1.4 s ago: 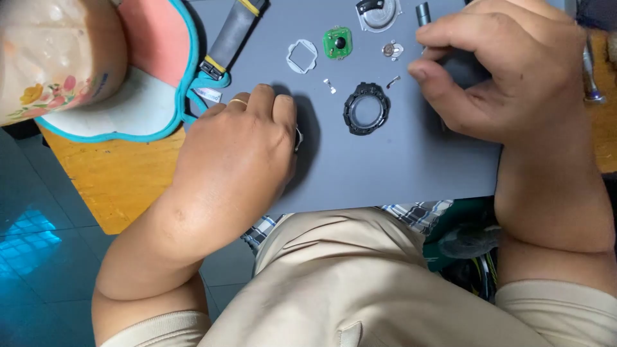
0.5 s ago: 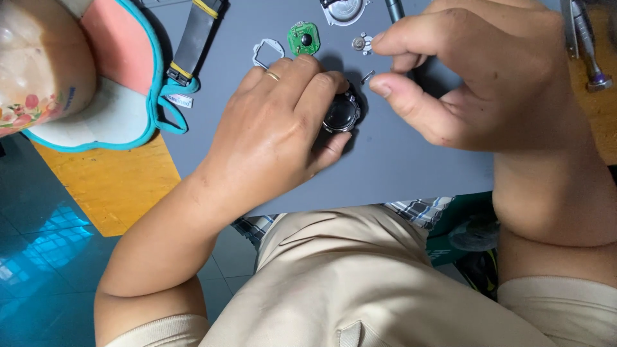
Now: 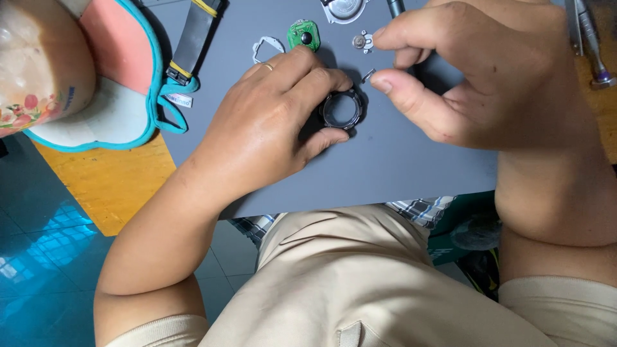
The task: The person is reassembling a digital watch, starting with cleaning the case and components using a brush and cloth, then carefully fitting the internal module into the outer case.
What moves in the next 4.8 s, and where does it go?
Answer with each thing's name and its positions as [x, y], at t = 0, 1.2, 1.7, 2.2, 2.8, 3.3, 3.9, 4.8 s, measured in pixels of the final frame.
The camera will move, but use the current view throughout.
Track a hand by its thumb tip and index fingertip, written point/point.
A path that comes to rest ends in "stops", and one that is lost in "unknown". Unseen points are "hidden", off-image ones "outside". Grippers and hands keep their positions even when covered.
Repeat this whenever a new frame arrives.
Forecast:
black outer watch bezel: [344, 107] [347, 113] [347, 104] [348, 110] [345, 111] [344, 111] [328, 113] [326, 128]
round inner watch case with glass: [340, 110] [338, 118] [331, 113] [330, 120] [337, 130] [330, 126] [300, 109] [246, 78]
left hand: [350, 136]/[344, 85] [337, 130]/[332, 107] [339, 132]/[329, 87] [337, 138]/[342, 105] [316, 121]/[346, 127] [347, 142]/[310, 139] [338, 136]/[299, 134] [277, 63]/[250, 68]
right hand: [372, 57]/[385, 43] [357, 99]/[349, 66] [355, 110]/[356, 83] [358, 111]/[363, 89] [384, 111]/[357, 64] [361, 110]/[348, 93] [339, 102]/[330, 86] outside

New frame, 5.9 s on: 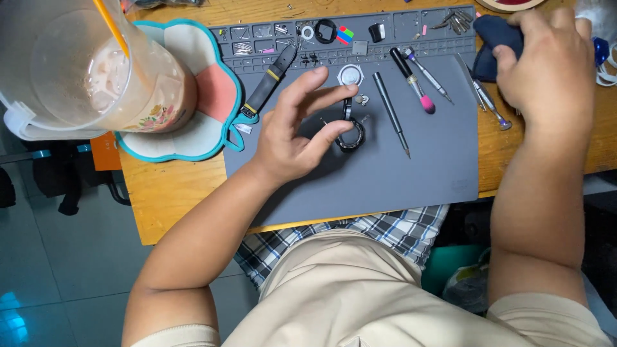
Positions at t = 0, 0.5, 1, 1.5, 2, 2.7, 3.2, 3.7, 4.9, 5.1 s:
dark navy cleaning cloth: [501, 46] [517, 33] [352, 113] [350, 111] [356, 112] [370, 111] [359, 102] [351, 110] [346, 111] [339, 121]
left hand: [348, 126]/[320, 75] [347, 132]/[302, 85] [350, 131]/[333, 97] [345, 122]/[343, 90] [345, 122]/[346, 95] [341, 115]/[337, 94] [344, 114]/[348, 96] [333, 111]/[340, 100] [335, 112]/[337, 103] [330, 110]/[333, 106]
right hand: [500, 47]/[517, 18] [573, 37]/[566, 7] [355, 114]/[340, 104] [357, 113]/[344, 115] [359, 114]/[345, 120] [350, 116]/[354, 119] [348, 114]/[347, 85] [346, 113]/[350, 109] [351, 110]/[356, 103] [345, 104]/[343, 102]

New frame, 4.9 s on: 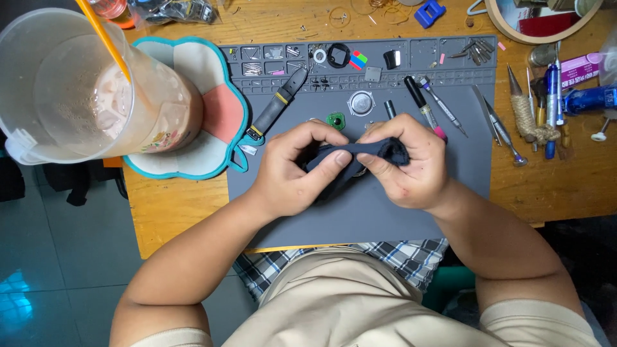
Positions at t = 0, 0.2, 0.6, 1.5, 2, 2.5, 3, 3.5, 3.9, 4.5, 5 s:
dark navy cleaning cloth: [355, 156] [347, 164] [347, 157] [348, 157] [336, 197] [335, 196] [339, 198] [337, 183] [336, 171] [342, 179] [342, 183]
left hand: [344, 151]/[346, 142] [339, 146]/[342, 142] [341, 149]/[341, 144] [344, 151]/[347, 142] [345, 182]/[353, 173] [341, 165]/[348, 166] [341, 171]/[348, 170] [340, 151]/[346, 151] [343, 150]/[341, 145] [341, 158]/[340, 151] [349, 164]/[343, 151]
right hand: [360, 148]/[366, 140] [355, 143]/[352, 140] [354, 146]/[355, 140] [357, 147]/[361, 143] [363, 186]/[366, 178] [359, 168]/[361, 168] [358, 186]/[362, 180] [361, 161]/[362, 159] [348, 159]/[355, 153] [356, 152]/[358, 147] [357, 152]/[360, 150]

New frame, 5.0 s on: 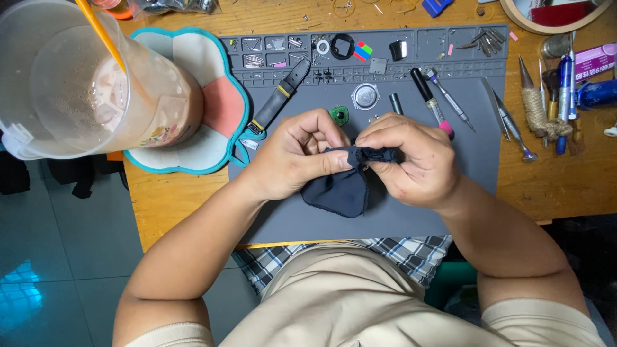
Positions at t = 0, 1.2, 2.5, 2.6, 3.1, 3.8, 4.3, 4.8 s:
dark navy cleaning cloth: [343, 180] [339, 167] [338, 195] [342, 191] [346, 175] [350, 176] [342, 153] [355, 133]
left hand: [351, 160]/[345, 147] [344, 150]/[355, 130] [351, 175]/[327, 190] [348, 174]/[325, 187] [352, 161]/[338, 178] [349, 156]/[335, 185] [339, 140]/[328, 166] [323, 134]/[348, 141]
right hand: [359, 148]/[362, 146] [360, 140]/[355, 142] [356, 150]/[350, 151] [358, 155]/[348, 155] [369, 148]/[361, 143] [384, 163]/[355, 135] [361, 163]/[368, 118] [362, 138]/[372, 115]

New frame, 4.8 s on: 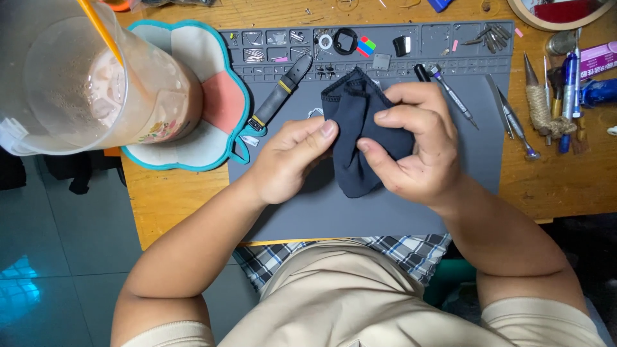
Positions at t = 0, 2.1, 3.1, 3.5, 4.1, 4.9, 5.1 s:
round inner watch case with glass: hidden hidden [360, 144] [350, 130] [339, 111] [335, 102] [337, 103]
dark navy cleaning cloth: [360, 130] [588, 53] [582, 58] stops
black-handled brush with pink bristles: [424, 76] [424, 76] [424, 76] [432, 101] [436, 77] [392, 96] [391, 90]
left hand: [326, 131]/[351, 138] [348, 134]/[360, 116] [360, 157]/[367, 127] [352, 146]/[356, 115] [337, 124]/[343, 96] [334, 111]/[334, 86] [335, 112]/[336, 88]
right hand: [366, 135]/[377, 111] [512, 104]/[516, 105] [374, 143]/[370, 137] [420, 111]/[427, 90] [432, 87]/[431, 59] [384, 104]/[392, 88] [384, 98]/[395, 83]

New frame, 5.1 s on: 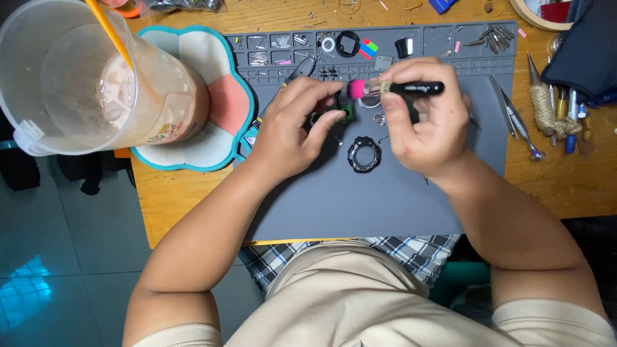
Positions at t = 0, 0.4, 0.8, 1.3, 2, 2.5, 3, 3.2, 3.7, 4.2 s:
round inner watch case with glass: [342, 102] [342, 101] [335, 115] [341, 107] stops
black-handled brush with pink bristles: [395, 88] [399, 96] [379, 110] [408, 93] [409, 105] [411, 87] [399, 94] [407, 101] [411, 96] [397, 111]
left hand: [340, 111]/[342, 87] [340, 113]/[340, 87] [341, 119]/[343, 94] [342, 118]/[341, 94] [346, 124]/[343, 99] [348, 125]/[347, 98] [341, 121]/[345, 95] [340, 121]/[345, 96] [347, 124]/[347, 98] [347, 125]/[347, 99]
right hand: [389, 96]/[400, 81] [392, 102]/[402, 87] [379, 115]/[391, 101] [407, 102]/[420, 87] [400, 112]/[415, 96] [409, 94]/[422, 82] [400, 97]/[412, 81] [406, 103]/[416, 86] [406, 105]/[421, 89] [396, 115]/[410, 100]

